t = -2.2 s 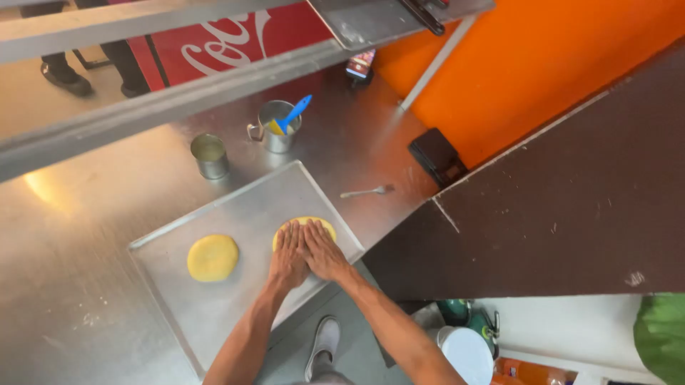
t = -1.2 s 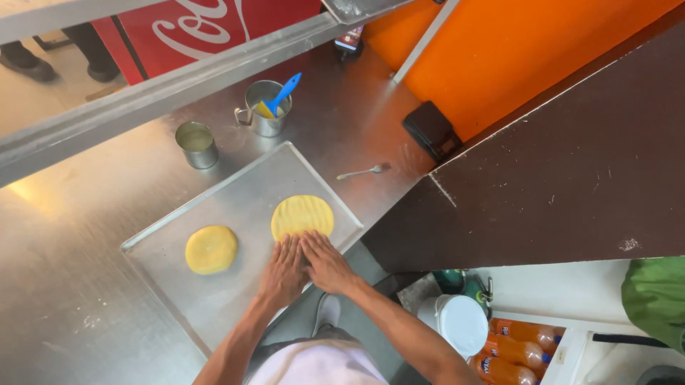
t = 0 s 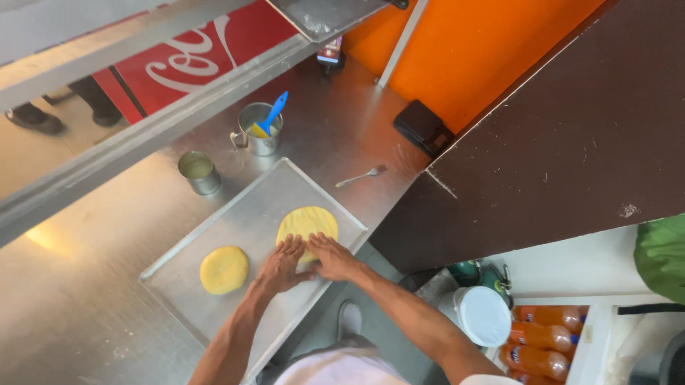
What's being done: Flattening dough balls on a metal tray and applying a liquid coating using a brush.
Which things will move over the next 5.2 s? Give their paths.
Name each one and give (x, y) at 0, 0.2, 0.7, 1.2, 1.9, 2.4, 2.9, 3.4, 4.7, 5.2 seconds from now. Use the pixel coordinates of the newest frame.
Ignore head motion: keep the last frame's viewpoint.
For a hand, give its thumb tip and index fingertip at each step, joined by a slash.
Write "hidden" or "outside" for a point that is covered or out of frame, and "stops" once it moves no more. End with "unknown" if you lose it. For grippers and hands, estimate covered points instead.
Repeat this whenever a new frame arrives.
left hand: (314, 279)/(304, 243) (306, 288)/(301, 246) (300, 302)/(300, 254) (351, 282)/(322, 244) (358, 281)/(333, 250) (309, 296)/(297, 247) (301, 299)/(297, 254) (316, 288)/(313, 260) (297, 247)/(291, 217) (298, 251)/(283, 231)
right hand: (311, 269)/(307, 242) (301, 282)/(302, 249) (297, 290)/(301, 259) (336, 264)/(323, 241) (349, 272)/(334, 249) (297, 283)/(298, 249) (296, 293)/(300, 261) (314, 280)/(315, 259) (289, 240)/(294, 215) (283, 238)/(286, 212)

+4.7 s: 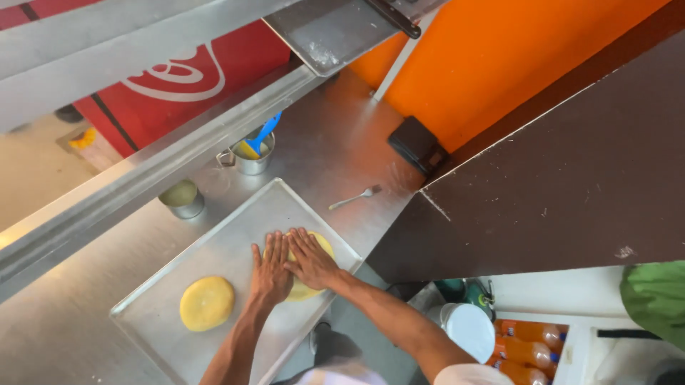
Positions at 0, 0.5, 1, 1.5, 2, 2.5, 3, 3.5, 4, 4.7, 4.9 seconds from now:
left hand: (291, 272)/(285, 239) (293, 277)/(277, 256) (262, 324)/(253, 296) (251, 320)/(248, 284) (275, 328)/(282, 273) (303, 267)/(297, 241) (308, 256)/(303, 232) (309, 262)/(313, 242) (300, 262)/(306, 238) (321, 266)/(325, 241) (334, 280)/(338, 252)
right hand: (284, 266)/(288, 238) (278, 265)/(280, 235) (256, 280)/(268, 248) (268, 297)/(273, 270) (267, 319)/(280, 284) (293, 319)/(303, 286) (311, 313)/(317, 281) (303, 285)/(319, 261) (297, 267)/(316, 246) (355, 255)/(352, 257) (329, 293)/(334, 300)

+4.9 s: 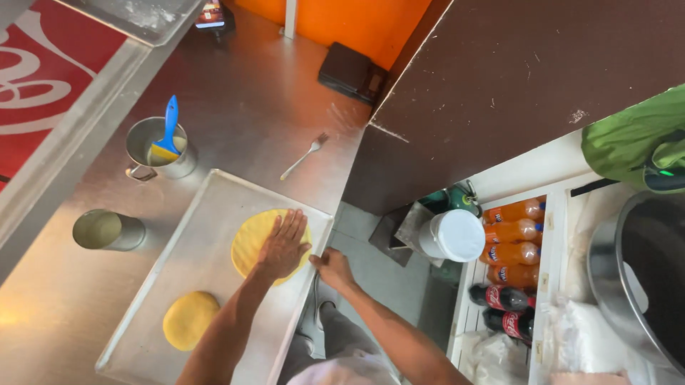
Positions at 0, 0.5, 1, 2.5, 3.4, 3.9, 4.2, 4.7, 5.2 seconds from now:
left hand: (312, 248)/(306, 219) (318, 264)/(312, 236) (307, 289)/(287, 261) (308, 317)/(287, 276) (292, 256)/(258, 259) (270, 249)/(239, 257) (269, 250)/(239, 251) (246, 303)/(218, 295) (277, 319)/(255, 300)
right hand: (313, 260)/(320, 265) (316, 266)/(323, 270) (306, 281)/(293, 266) (300, 301)/(287, 275) (294, 255)/(275, 227) (270, 245)/(250, 227) (263, 249)/(241, 235) (275, 299)/(252, 275) (275, 313)/(257, 288)

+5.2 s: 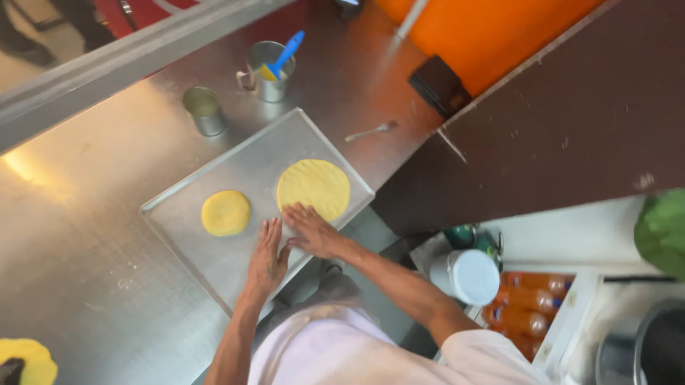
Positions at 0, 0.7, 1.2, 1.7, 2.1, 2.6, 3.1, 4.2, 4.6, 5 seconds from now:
left hand: (289, 250)/(280, 224) (329, 265)/(321, 221) (339, 255)/(331, 215) (340, 250)/(332, 217) (345, 243)/(338, 210) (308, 194)/(293, 172) (303, 187)/(292, 166) (302, 237)/(289, 206) (312, 259)/(310, 223) (313, 239)/(305, 212)
right hand: (288, 245)/(285, 216) (326, 250)/(324, 220) (338, 235)/(334, 210) (337, 226)/(330, 205) (337, 213)/(332, 191) (310, 195)/(321, 172) (301, 183)/(307, 163) (324, 232)/(322, 207) (309, 251)/(313, 222) (316, 245)/(320, 221)

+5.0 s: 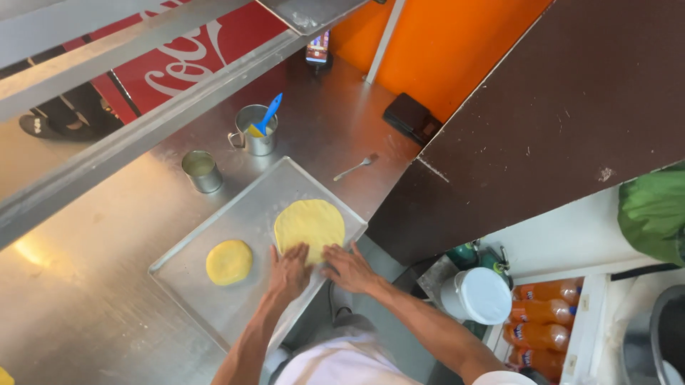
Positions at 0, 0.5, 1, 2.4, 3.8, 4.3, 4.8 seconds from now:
left hand: (319, 273)/(307, 248) (300, 232)/(289, 213) (309, 227)/(298, 208) (336, 254)/(329, 229) (299, 258)/(291, 236) (302, 221)/(291, 205) (220, 204)/(209, 187)
right hand: (322, 278)/(323, 254) (314, 234)/(316, 215) (320, 211)/(318, 199) (346, 245)/(352, 238) (310, 288)/(312, 259) (318, 230)/(322, 233) (213, 187)/(207, 180)

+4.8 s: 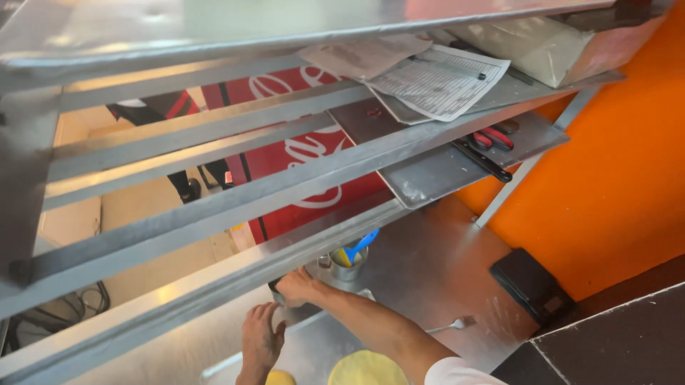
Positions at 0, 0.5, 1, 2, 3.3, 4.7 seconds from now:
yellow dough round: (279, 379) hidden hidden outside outside outside
left hand: (283, 324)/(280, 303) (292, 290)/(289, 290) (291, 288)/(291, 286) (248, 349)/(273, 344) outside outside
right hand: (284, 303)/(283, 293) (302, 270)/(300, 272) (301, 264)/(299, 271) outside outside/(261, 381) outside

